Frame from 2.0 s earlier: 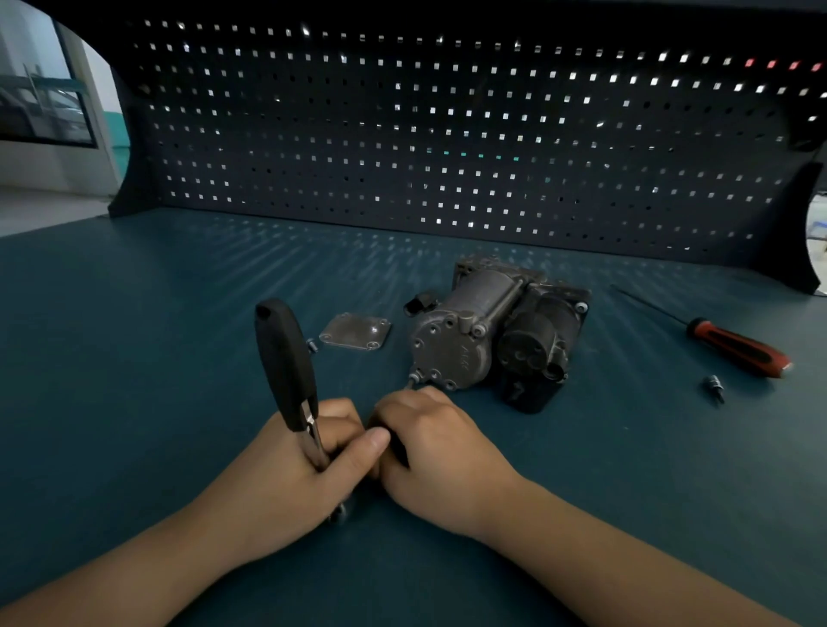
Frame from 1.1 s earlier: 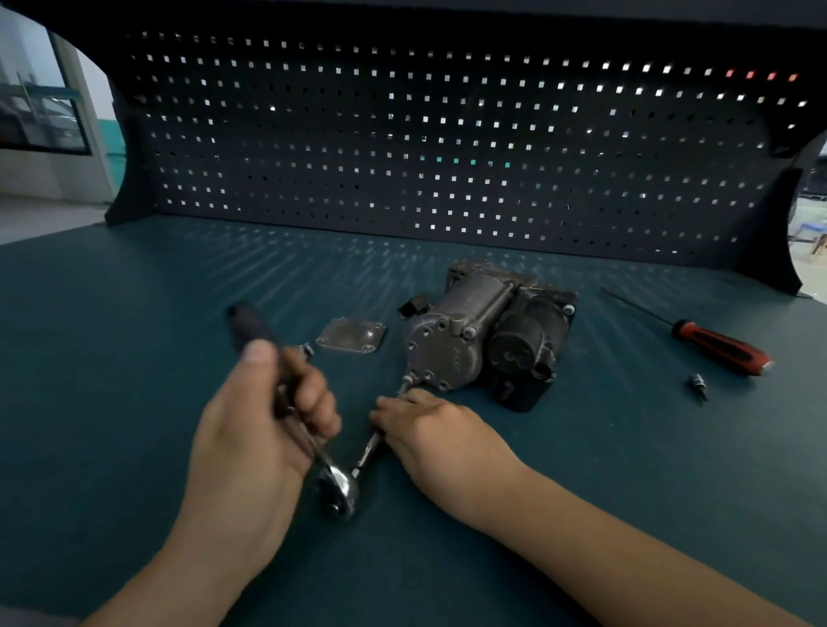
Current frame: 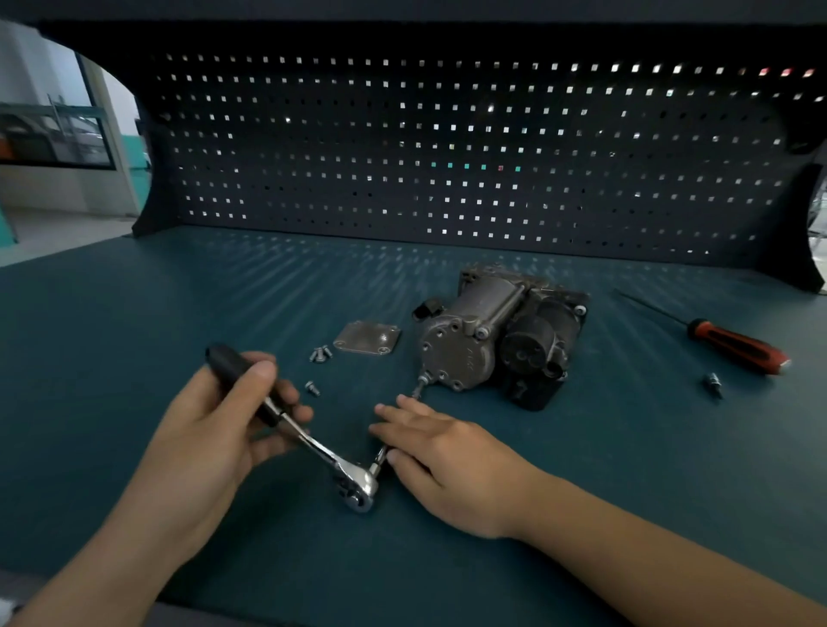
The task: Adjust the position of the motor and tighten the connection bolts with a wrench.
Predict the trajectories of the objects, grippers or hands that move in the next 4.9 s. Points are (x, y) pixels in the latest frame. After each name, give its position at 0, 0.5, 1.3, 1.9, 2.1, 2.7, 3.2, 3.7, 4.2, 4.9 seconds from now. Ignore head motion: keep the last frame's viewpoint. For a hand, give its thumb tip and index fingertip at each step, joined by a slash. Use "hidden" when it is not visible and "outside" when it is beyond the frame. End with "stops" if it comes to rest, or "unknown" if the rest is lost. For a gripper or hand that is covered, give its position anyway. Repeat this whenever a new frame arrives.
ratchet wrench with black handle and extension: (304, 437) (404, 451) (280, 409) (277, 413) (283, 403) (272, 397) (364, 408) (351, 418) (288, 392) (346, 378)
left hand: (267, 357)/(276, 356) (407, 469)/(390, 498) (337, 403)/(357, 413) (351, 403)/(365, 412) (361, 439)/(367, 406) (358, 401)/(358, 400) (372, 413)/(390, 402) (364, 452)/(401, 464) (379, 430)/(391, 410) (397, 434)/(426, 436)
right hand: (383, 447)/(358, 415) (404, 432)/(376, 400) (387, 418)/(382, 416) (403, 432)/(395, 428) (390, 405)/(369, 381) (559, 303)/(556, 285) (537, 313)/(517, 318) (538, 310)/(522, 340) (535, 309)/(526, 340) (484, 369)/(510, 299)

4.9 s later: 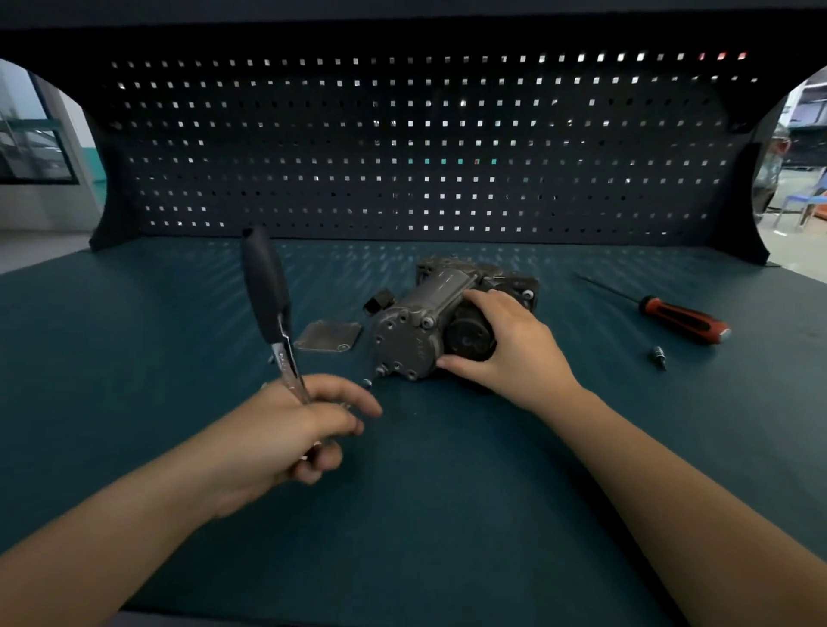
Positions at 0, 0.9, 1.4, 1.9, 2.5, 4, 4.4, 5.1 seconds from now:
ratchet wrench with black handle and extension: (292, 375) (246, 352) (212, 294) (320, 194) (357, 168) (317, 197) (338, 213) (356, 221)
gray and black compressor motor assembly: (452, 321) (444, 326) (422, 285) (465, 227) (470, 227) (466, 232) (454, 235) (452, 239)
left hand: (347, 426)/(374, 426) (277, 337)/(295, 353) (286, 255)/(333, 270) (387, 187)/(394, 172) (412, 156)/(417, 167) (379, 178)/(396, 163) (397, 209)/(393, 157) (397, 222)/(394, 169)
right hand: (436, 357)/(459, 288) (456, 374)/(462, 323) (431, 287)/(441, 225) (470, 166)/(468, 139) (479, 151)/(477, 151) (492, 190)/(496, 115) (497, 188)/(476, 124) (494, 187)/(472, 135)

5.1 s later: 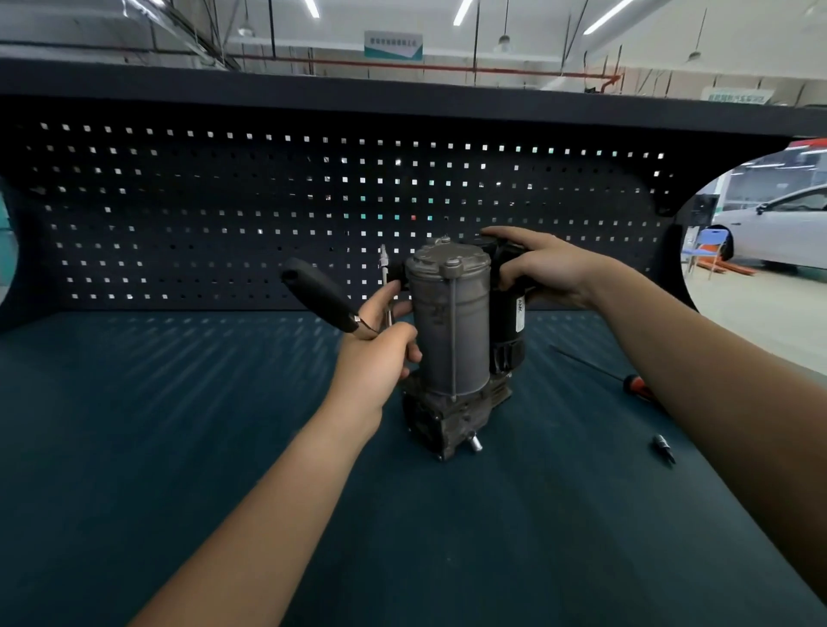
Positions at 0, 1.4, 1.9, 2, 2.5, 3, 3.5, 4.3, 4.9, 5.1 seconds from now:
ratchet wrench with black handle and extension: (362, 328) (343, 335) (340, 331) (331, 332) (304, 302) (137, 210) (208, 116) (310, 37) (359, 30) (454, 36)
gray and black compressor motor assembly: (460, 340) (488, 343) stops
left hand: (408, 329)/(403, 273) (406, 302)/(420, 300) (408, 301)/(418, 303) (411, 301)/(418, 304) (374, 306)/(375, 278) (248, 261)/(281, 275) (260, 219)/(291, 249) (312, 194)/(328, 194) (397, 114)/(349, 159) outside/(462, 93)
right hand: (499, 286)/(472, 234) (479, 316)/(515, 233) (474, 286)/(519, 242) (475, 289)/(518, 242) (493, 291)/(517, 227) (492, 275)/(520, 216) (491, 287)/(519, 219) (491, 287)/(519, 215) (495, 284)/(520, 212) (497, 280)/(519, 212)

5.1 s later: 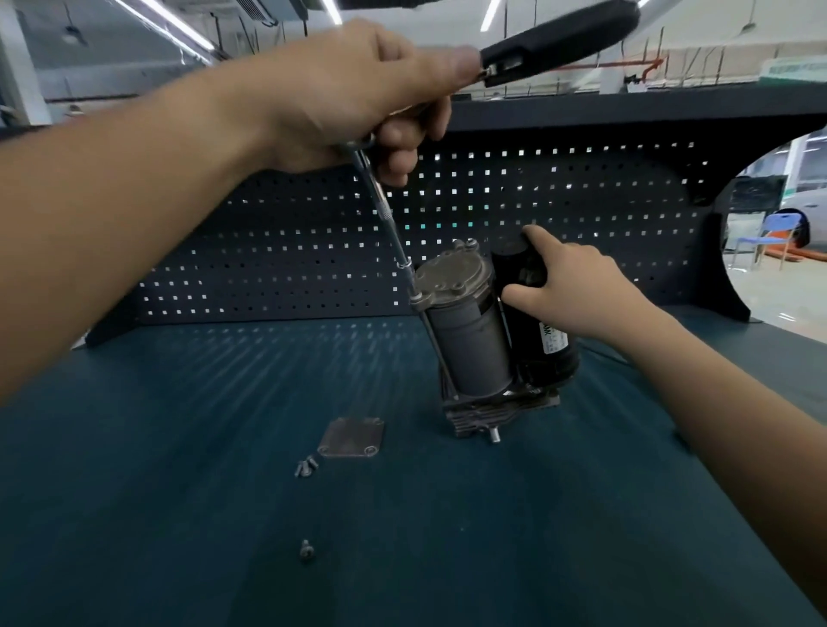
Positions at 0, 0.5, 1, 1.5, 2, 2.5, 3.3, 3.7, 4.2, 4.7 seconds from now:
ratchet wrench with black handle and extension: (420, 93) (362, 83) (362, 76) (420, 90) (430, 88) (413, 88) (391, 83) (333, 134) (416, 76) (405, 73)
left hand: (478, 55)/(433, 133) (391, 80)/(370, 110) (370, 83)/(383, 101) (436, 99)/(437, 110) (443, 98)/(457, 106) (413, 90)/(412, 101) (373, 90)/(350, 112) (332, 125)/(325, 151) (400, 81)/(384, 86) (391, 83)/(375, 87)
right hand: (499, 280)/(519, 216) (495, 275)/(517, 213) (497, 271)/(519, 219) (494, 271)/(515, 232) (492, 269)/(511, 230) (491, 271)/(513, 240) (488, 272)/(513, 241) (490, 273)/(514, 235) (493, 274)/(512, 236) (487, 283)/(512, 245)

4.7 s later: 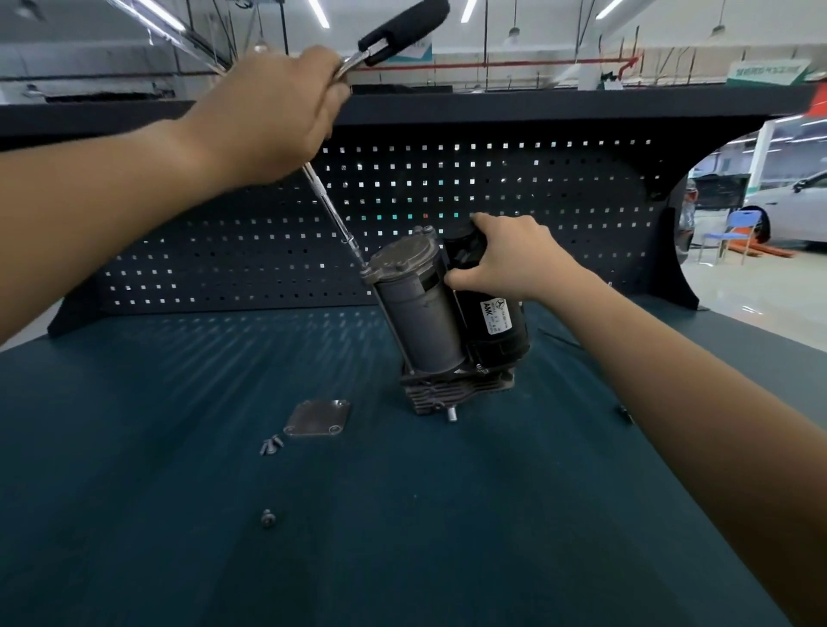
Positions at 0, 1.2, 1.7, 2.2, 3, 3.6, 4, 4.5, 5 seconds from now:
ratchet wrench with black handle and extension: (341, 70) (341, 100) (194, 340) (144, 422) (160, 445) stops
gray and black compressor motor assembly: (446, 319) (449, 319) (447, 318) (446, 318) (449, 320) (438, 343) (402, 428) (428, 443) (445, 450)
left hand: (340, 76)/(328, 80) (367, 122)/(349, 115) unknown
right hand: (440, 269)/(466, 233) (448, 271)/(463, 215) (447, 270)/(465, 206) (442, 268)/(471, 206) (468, 248)/(467, 236) (445, 296)/(441, 271) (389, 451)/(410, 367) (398, 536)/(418, 454) (467, 539)/(446, 457)

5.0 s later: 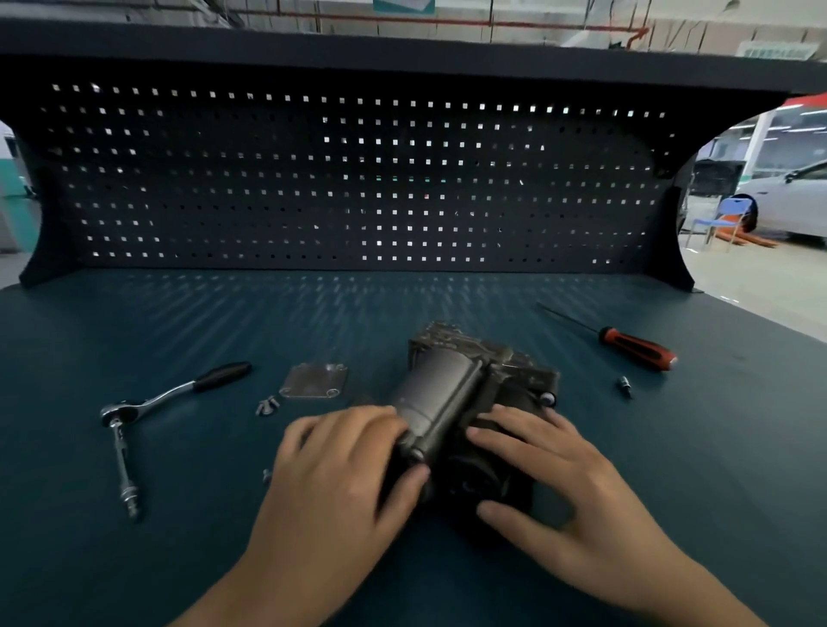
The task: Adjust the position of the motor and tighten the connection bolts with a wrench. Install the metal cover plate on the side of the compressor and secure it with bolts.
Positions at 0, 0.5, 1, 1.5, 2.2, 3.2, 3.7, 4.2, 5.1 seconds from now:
gray and black compressor motor assembly: (461, 416) (510, 404) (521, 411) (461, 405) (454, 348) (456, 336) stops
square metal cover plate: (314, 380) (314, 380) (314, 380) (314, 380) (314, 380) (314, 380) (326, 406) (358, 381) (376, 387)
small silver bolt: (266, 476) (266, 476) (266, 476) (266, 476) (266, 476) (266, 476) (266, 476) (301, 431) (355, 359)
left hand: (424, 465)/(400, 427) (563, 470)/(531, 473) (431, 328)/(435, 342) (379, 390)/(364, 368) (399, 336)/(374, 327) (174, 392)/(112, 422) (216, 385)/(210, 386) (301, 452)/(290, 454) (353, 363)/(355, 362)
right hand: (479, 504)/(458, 423) (623, 502)/(611, 426) (535, 531)/(611, 384) (565, 439)/(575, 392) (531, 325)/(532, 339) (393, 378)/(391, 361) (310, 416)/(324, 397) (371, 377)/(392, 384) (387, 365)/(399, 392)

